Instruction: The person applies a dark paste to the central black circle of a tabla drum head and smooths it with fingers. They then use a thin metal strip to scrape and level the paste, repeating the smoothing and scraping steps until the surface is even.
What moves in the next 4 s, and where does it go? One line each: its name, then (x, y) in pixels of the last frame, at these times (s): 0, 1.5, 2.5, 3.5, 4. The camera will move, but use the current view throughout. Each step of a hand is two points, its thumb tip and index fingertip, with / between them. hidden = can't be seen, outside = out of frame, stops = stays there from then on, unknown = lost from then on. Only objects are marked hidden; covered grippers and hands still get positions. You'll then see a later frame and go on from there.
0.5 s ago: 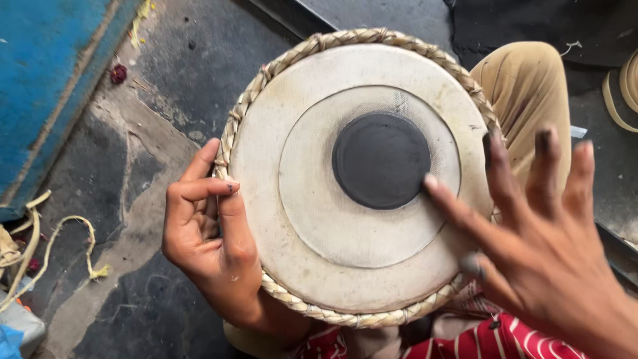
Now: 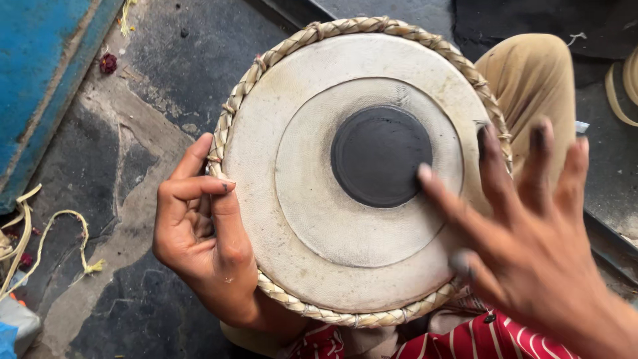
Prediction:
tabla drum with black central circle and braided rim: (359, 173) (363, 167) (357, 169) (363, 163) (332, 179)
left hand: (219, 183)/(222, 188) (226, 181)/(233, 180) (227, 186)/(242, 185) (227, 181)/(227, 186) (215, 187)/(178, 169)
right hand: (443, 257)/(422, 180) (395, 193)/(348, 149) (393, 211)/(368, 139) (297, 69)/(291, 23) outside

